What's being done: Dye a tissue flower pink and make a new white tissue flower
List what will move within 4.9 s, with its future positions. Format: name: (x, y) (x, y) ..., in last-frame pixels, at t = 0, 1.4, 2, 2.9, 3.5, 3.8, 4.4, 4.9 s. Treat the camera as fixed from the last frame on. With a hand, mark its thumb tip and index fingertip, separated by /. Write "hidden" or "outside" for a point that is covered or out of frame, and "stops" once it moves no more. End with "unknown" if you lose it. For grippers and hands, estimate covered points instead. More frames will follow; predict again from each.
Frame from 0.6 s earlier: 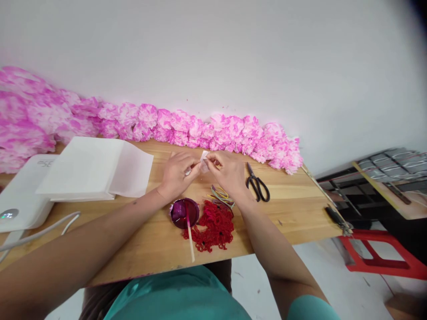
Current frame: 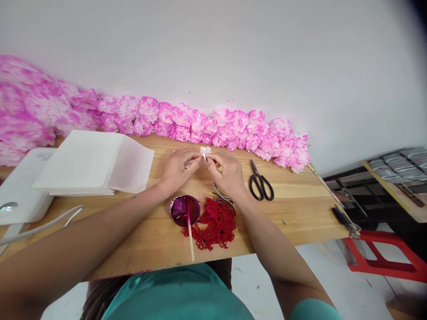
left hand: (201, 158)/(202, 163) (199, 161)/(202, 165) (199, 160)/(201, 166) (199, 161)/(194, 172) (204, 161)/(199, 172) (200, 154)/(199, 163) stops

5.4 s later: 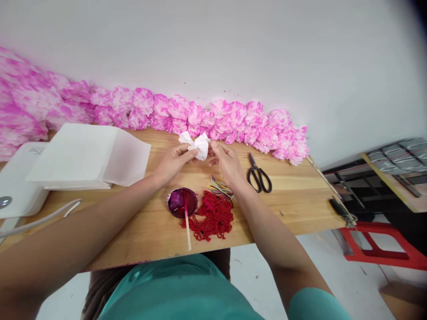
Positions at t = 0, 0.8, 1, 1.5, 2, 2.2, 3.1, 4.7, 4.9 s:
right hand: (210, 143)/(205, 152) (206, 148)/(204, 148) (211, 143)/(208, 144) (202, 152)/(202, 155) (207, 147)/(207, 148) (207, 147)/(205, 148) (204, 149)/(203, 150) (220, 253)/(225, 250) (221, 140)/(222, 158)

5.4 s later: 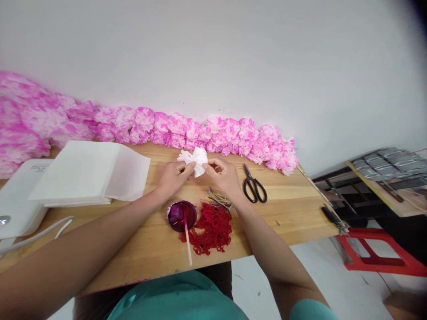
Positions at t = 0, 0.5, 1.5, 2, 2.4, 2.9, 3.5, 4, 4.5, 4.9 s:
left hand: (195, 164)/(190, 179) (193, 162)/(192, 165) (192, 168)/(194, 170) (192, 165)/(192, 168) (199, 167)/(195, 167) (197, 165)/(194, 169) (196, 167)/(195, 170) (199, 168)/(196, 171) (198, 162)/(194, 166) (201, 168)/(198, 172)

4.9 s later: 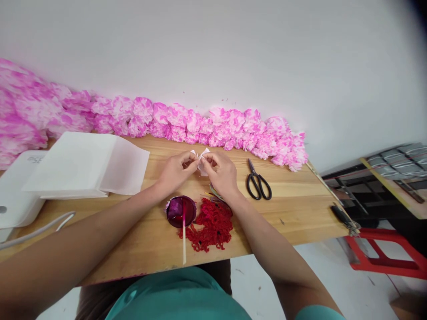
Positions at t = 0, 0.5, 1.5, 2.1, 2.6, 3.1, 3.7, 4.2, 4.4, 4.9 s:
white tissue flower: (201, 160) (200, 159) (198, 154) (199, 150) (197, 150) (198, 147) (198, 150) (197, 149) (196, 149) (197, 153)
left hand: (201, 162)/(198, 166) (198, 157)/(195, 161) (202, 159)/(196, 174) (200, 160)/(196, 169) (202, 160)/(196, 172) (205, 158)/(198, 167) (196, 152)/(194, 167) (201, 158)/(195, 166) (200, 158)/(196, 167) (195, 157)/(192, 165)
right hand: (203, 160)/(201, 160) (206, 156)/(203, 157) (209, 154)/(204, 152) (208, 156)/(205, 157) (205, 158)/(202, 158) (204, 157)/(202, 158) (204, 158)/(202, 158) (207, 156)/(204, 155) (199, 163)/(199, 154) (215, 151)/(212, 146)

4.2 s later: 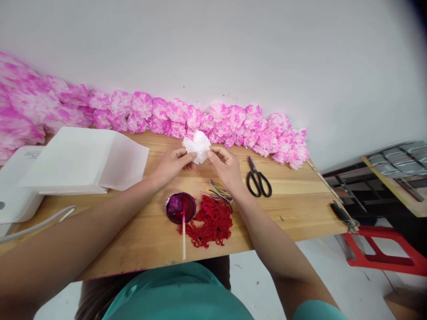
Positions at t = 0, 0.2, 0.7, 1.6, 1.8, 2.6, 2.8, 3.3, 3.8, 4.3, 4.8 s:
white tissue flower: (197, 146) (196, 145) (197, 150) (201, 154) (201, 158) (205, 152) (202, 154) (206, 150) (200, 154) (196, 157) (202, 152)
left hand: (201, 154)/(195, 163) (200, 154)/(196, 163) (195, 153)/(192, 162) (196, 152)/(192, 166) (198, 153)/(193, 167) (200, 160)/(198, 161) (196, 160)/(196, 162) (206, 162)/(198, 160) (192, 146)/(191, 154) (188, 144)/(187, 152) (201, 160)/(192, 167)
right hand: (207, 152)/(204, 151) (199, 160)/(199, 150) (215, 148)/(212, 143) (208, 151)/(204, 156) (203, 155)/(202, 162) (208, 151)/(207, 156) (203, 153)/(201, 156) (206, 153)/(208, 159) (204, 156)/(204, 160) (201, 158)/(203, 165) (206, 154)/(209, 163)

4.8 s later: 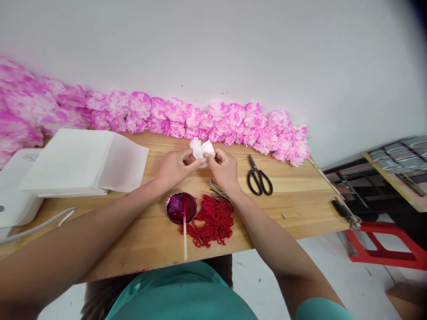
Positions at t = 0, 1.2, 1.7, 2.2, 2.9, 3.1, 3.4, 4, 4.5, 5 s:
white tissue flower: (202, 151) (205, 151) (198, 150) (198, 150) (202, 154) (200, 157) (199, 159) (198, 157) stops
left hand: (201, 159)/(192, 166) (192, 145)/(191, 152) (195, 153)/(191, 158) (190, 154)/(190, 159) (194, 158)/(195, 160) (192, 151)/(193, 147) (200, 158)/(200, 158) stops
right hand: (205, 153)/(209, 162) (209, 150)/(208, 154) (217, 147)/(210, 144) outside (205, 153)/(208, 160) (204, 156)/(208, 163) (201, 158)/(206, 164) (202, 156)/(200, 160) (204, 158)/(195, 154) (202, 157)/(197, 157)

